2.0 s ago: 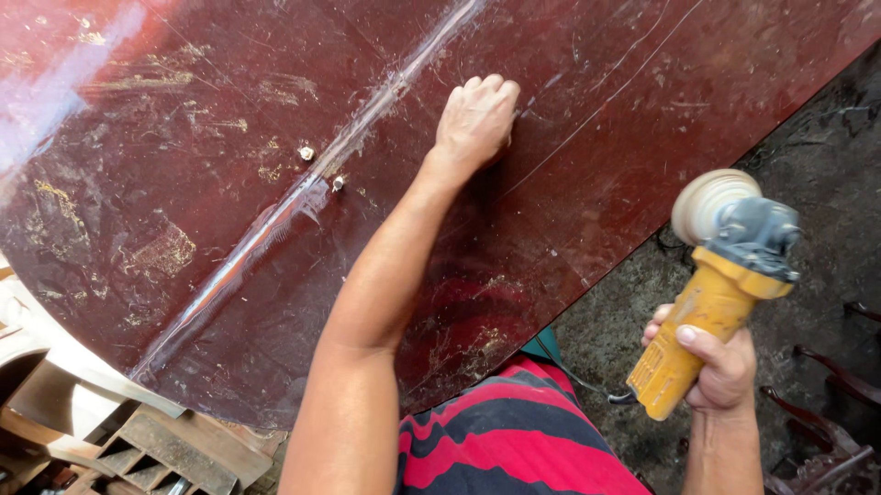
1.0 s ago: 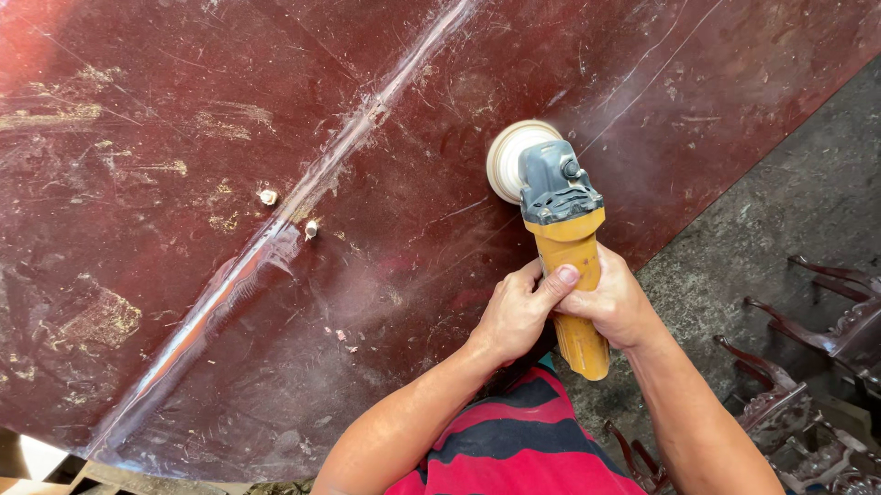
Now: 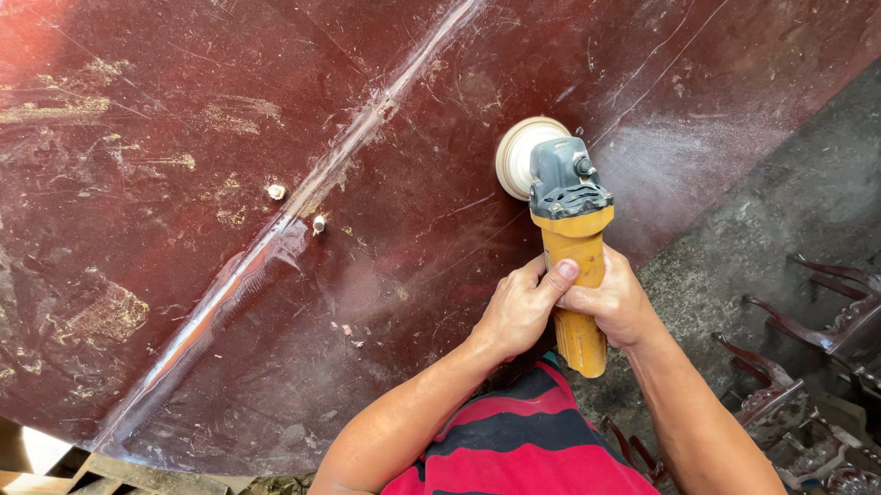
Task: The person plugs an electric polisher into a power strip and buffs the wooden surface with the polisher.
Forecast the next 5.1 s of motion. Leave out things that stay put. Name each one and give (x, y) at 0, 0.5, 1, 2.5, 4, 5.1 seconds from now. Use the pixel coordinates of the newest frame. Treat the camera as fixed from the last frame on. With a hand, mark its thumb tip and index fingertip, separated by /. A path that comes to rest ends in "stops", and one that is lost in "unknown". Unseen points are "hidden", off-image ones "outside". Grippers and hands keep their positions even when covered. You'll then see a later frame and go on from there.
yellow electric polisher: (570, 234) (573, 230) (573, 226) (467, 220) (391, 311) (377, 273)
left hand: (571, 262)/(573, 259) (571, 255)/(572, 255) (569, 249)/(573, 255) (465, 246)/(491, 237) (387, 335)/(421, 316) (375, 299)/(398, 292)
right hand: (563, 292)/(556, 253) (561, 286)/(555, 252) (562, 279)/(556, 247) (481, 272)/(470, 236) (406, 357)/(396, 316) (384, 326)/(380, 284)

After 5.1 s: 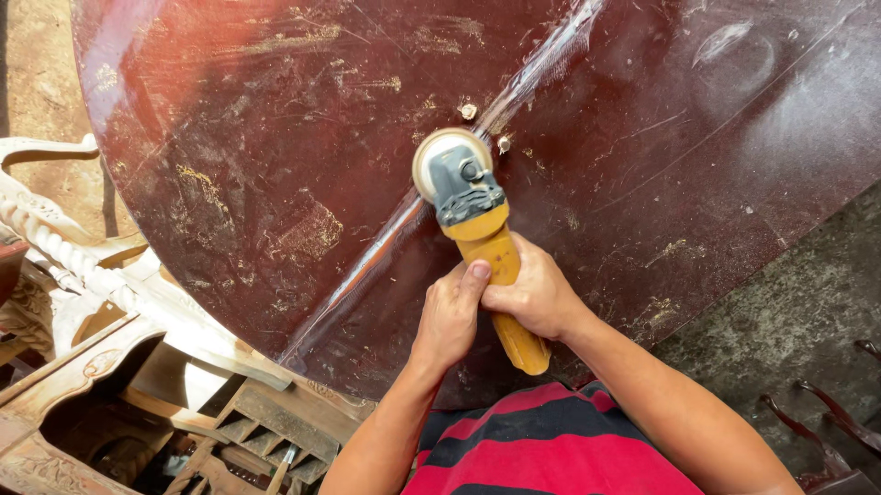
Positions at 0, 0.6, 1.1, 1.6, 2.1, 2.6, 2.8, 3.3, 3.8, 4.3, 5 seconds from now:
yellow electric polisher: (479, 235) (471, 247) (488, 258) (485, 254) (486, 259) (505, 247) (478, 274) (479, 275) (522, 225) (403, 288) (428, 262)
left hand: (480, 260)/(496, 258) (473, 272)/(492, 271) (485, 280)/(512, 269) (483, 274)/(508, 266) (485, 282)/(512, 269) (501, 270)/(524, 267) (471, 301)/(502, 285) (481, 305)/(507, 295) (514, 247)/(537, 261) (387, 314)/(427, 298) (405, 290)/(455, 280)
right hand: (480, 290)/(478, 247) (473, 301)/(469, 259) (491, 309)/(489, 265) (488, 304)/(479, 257) (488, 311)/(481, 262) (503, 298)/(498, 254) (499, 326)/(499, 286) (490, 321)/(488, 283) (518, 277)/(517, 245) (417, 333)/(416, 296) (436, 311)/(443, 272)

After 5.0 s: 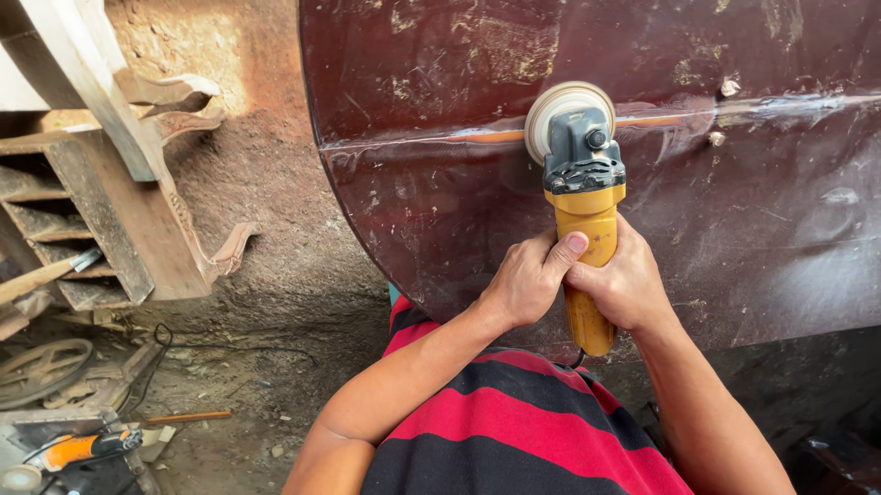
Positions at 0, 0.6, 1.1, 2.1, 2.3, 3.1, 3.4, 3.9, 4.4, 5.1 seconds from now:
yellow electric polisher: (584, 209) (656, 209) (647, 207) (506, 235) (464, 229) (476, 203) (497, 196) (559, 184) (371, 228) (449, 216)
left hand: (579, 233)/(585, 238) (653, 236)/(632, 240) (648, 234)/(632, 228) (511, 273)/(516, 257) (466, 268)/(481, 248) (464, 236)/(494, 232) (482, 226)/(510, 228) (541, 207)/(550, 213) (358, 262)/(395, 249) (438, 246)/(464, 252)
right hand: (565, 262)/(572, 222) (631, 248)/(630, 220) (627, 264)/(627, 215) (507, 295)/(499, 253) (470, 292)/(463, 248) (467, 263)/(479, 223) (479, 254)/(491, 213) (529, 228)/(533, 205) (375, 285)/(379, 244) (433, 270)/(445, 233)

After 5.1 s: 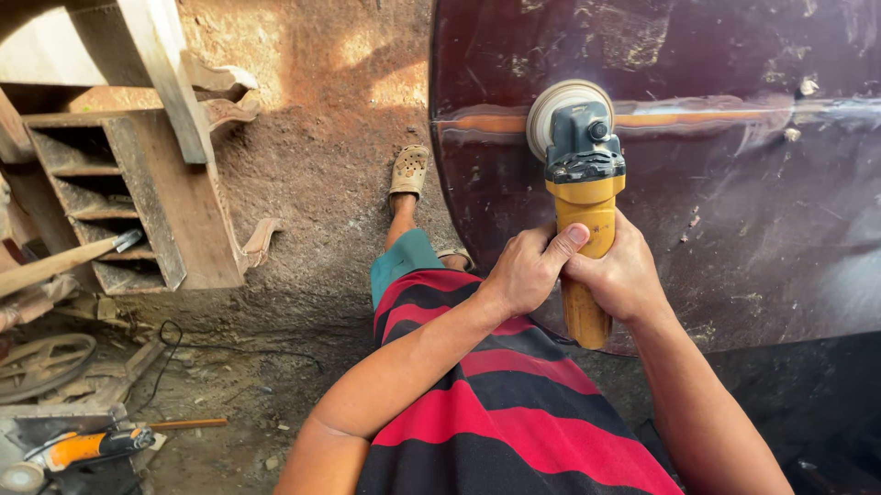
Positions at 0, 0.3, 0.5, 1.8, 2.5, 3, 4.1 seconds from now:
yellow electric polisher: (582, 202) (626, 198) (675, 176) (525, 185) (653, 187) (577, 213) (683, 211)
left hand: (580, 228)/(580, 242) (621, 220)/(615, 229) (665, 201)/(642, 216) (519, 208)/(533, 204) (658, 203)/(616, 213) (595, 240)/(582, 232) (696, 236)/(653, 235)
right hand: (562, 254)/(569, 220) (599, 247)/(608, 215) (642, 222)/(642, 202) (510, 240)/(518, 195) (629, 220)/(629, 197) (571, 266)/(569, 215) (667, 253)/(661, 213)

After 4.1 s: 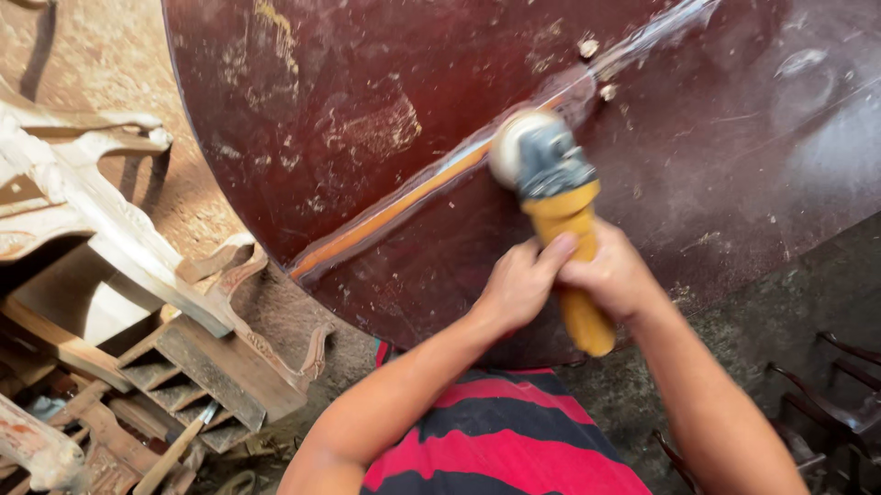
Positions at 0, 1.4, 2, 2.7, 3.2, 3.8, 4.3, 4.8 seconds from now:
yellow electric polisher: (560, 217) (522, 237) (561, 203) (584, 188) (436, 293) (531, 254) (444, 281) (478, 278)
left hand: (568, 240)/(565, 243) (531, 256)/(535, 254) (564, 215)/(560, 230) (588, 210)/(583, 235) (439, 317)/(466, 309) (523, 277)/(539, 277) (440, 302)/(469, 293) (475, 302)/(497, 296)
right hand: (558, 263)/(548, 226) (518, 280)/(510, 241) (556, 247)/(550, 218) (579, 239)/(573, 213) (455, 338)/(449, 298) (536, 292)/(525, 267) (454, 325)/(448, 290) (487, 319)/(481, 287)

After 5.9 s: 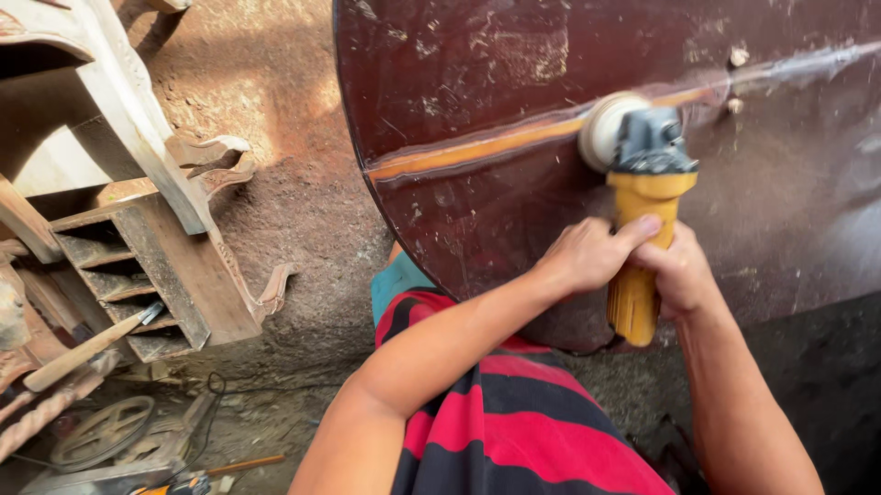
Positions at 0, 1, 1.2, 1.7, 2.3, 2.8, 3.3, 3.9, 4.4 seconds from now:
yellow electric polisher: (646, 201) (587, 245) (643, 220) (611, 228) (740, 443) (736, 462) (765, 414) (842, 307) (718, 215)
left hand: (651, 219)/(609, 240) (616, 270)/(590, 266) (654, 246)/(611, 252) (600, 254)/(564, 277) outside (621, 457)/(617, 431) (475, 393)/(468, 393) (528, 414)/(523, 412) (724, 335)/(748, 307)
right hand: (628, 244)/(620, 221) (584, 290)/(579, 249) (629, 266)/(622, 227) (605, 284)/(603, 246) (710, 463)/(693, 437) (744, 474)/(719, 444) (787, 404)/(776, 399) (843, 274)/(831, 261) (718, 249)/(689, 225)

